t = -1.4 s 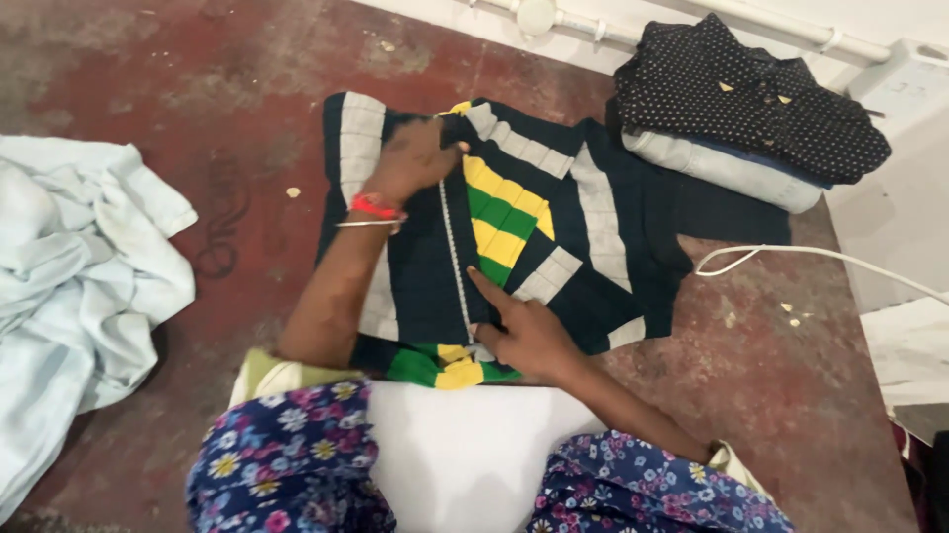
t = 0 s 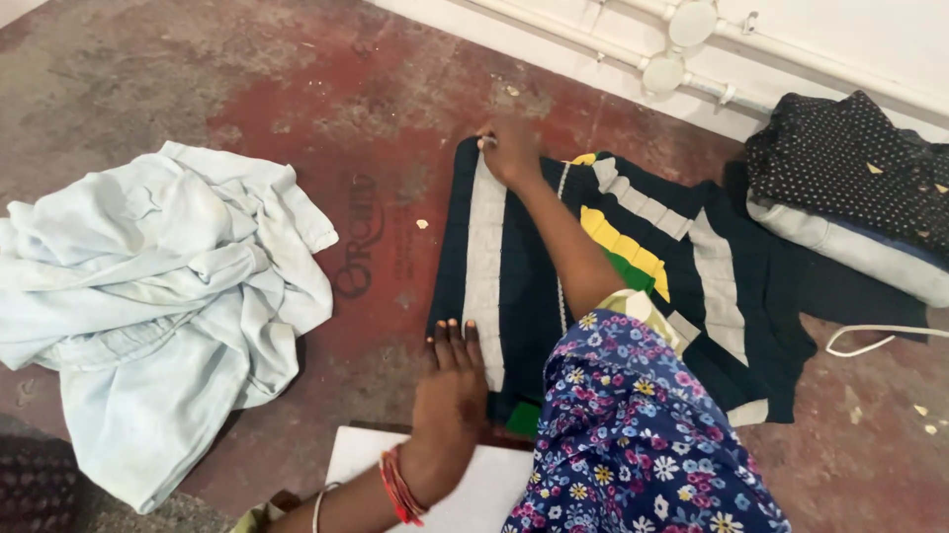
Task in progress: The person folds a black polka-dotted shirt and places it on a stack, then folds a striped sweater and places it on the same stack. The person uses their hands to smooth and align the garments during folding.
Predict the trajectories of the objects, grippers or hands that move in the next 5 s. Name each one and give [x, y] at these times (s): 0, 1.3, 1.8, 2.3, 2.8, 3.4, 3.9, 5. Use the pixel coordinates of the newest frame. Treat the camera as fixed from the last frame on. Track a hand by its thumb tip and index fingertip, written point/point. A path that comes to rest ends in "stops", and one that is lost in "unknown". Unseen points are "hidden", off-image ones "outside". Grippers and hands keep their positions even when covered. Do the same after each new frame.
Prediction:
navy sweater with grey, yellow and green stripes: [608, 274] [596, 286] [588, 271] [572, 242] [581, 239] [588, 244] [594, 241] [594, 249]
left hand: [490, 398]/[461, 325] [535, 230]/[509, 223] [511, 202]/[487, 163] [508, 167]/[489, 144] [529, 256]/[508, 197] [525, 318]/[557, 255] [520, 255]/[523, 220] [526, 346]/[542, 279]
right hand: [480, 140]/[482, 135] [520, 216]/[546, 176] [516, 198]/[546, 169] [519, 162]/[550, 135] [523, 179]/[547, 149] [561, 287]/[566, 242] [582, 280]/[564, 244] [600, 293]/[580, 274]

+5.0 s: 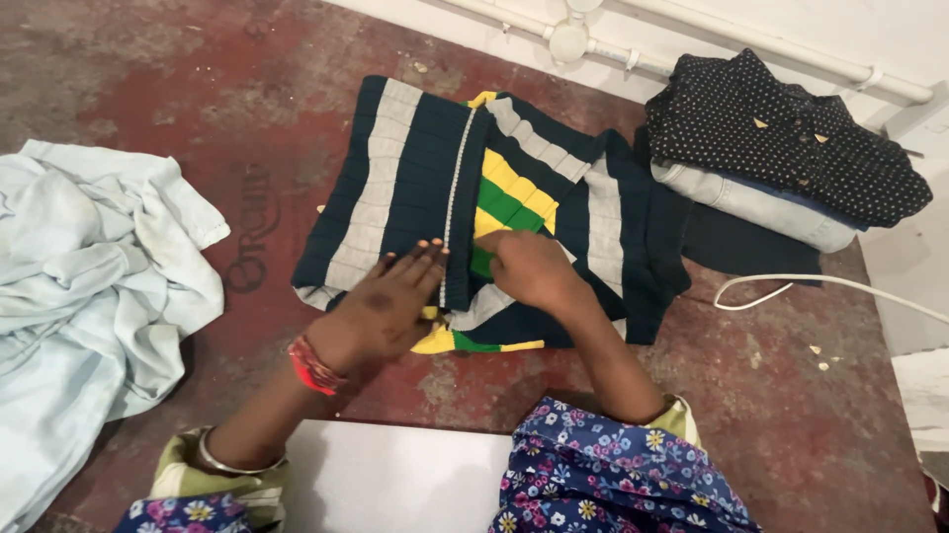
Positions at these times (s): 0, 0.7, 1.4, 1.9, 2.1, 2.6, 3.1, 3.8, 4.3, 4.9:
navy sweater with grey, yellow and green stripes: [492, 222] [490, 228] [493, 223] [485, 226] [485, 226] [489, 220] [491, 217] [491, 216] [495, 216] [456, 194]
left hand: [433, 325]/[442, 257] [316, 270]/[334, 260] [326, 274]/[337, 263] [374, 314]/[396, 291] [377, 312]/[396, 292] [428, 247]/[402, 187] [427, 250]/[381, 190] [447, 205]/[391, 165] [474, 220]/[436, 167] [415, 130]/[418, 99]
right hand: [504, 265]/[486, 248] [448, 299]/[434, 278] [442, 339]/[430, 313] [421, 336]/[410, 304] [421, 335]/[412, 304] [481, 169]/[486, 163] [483, 114]/[497, 135] [479, 123]/[498, 126] [485, 122]/[503, 117] [534, 175]/[563, 178]

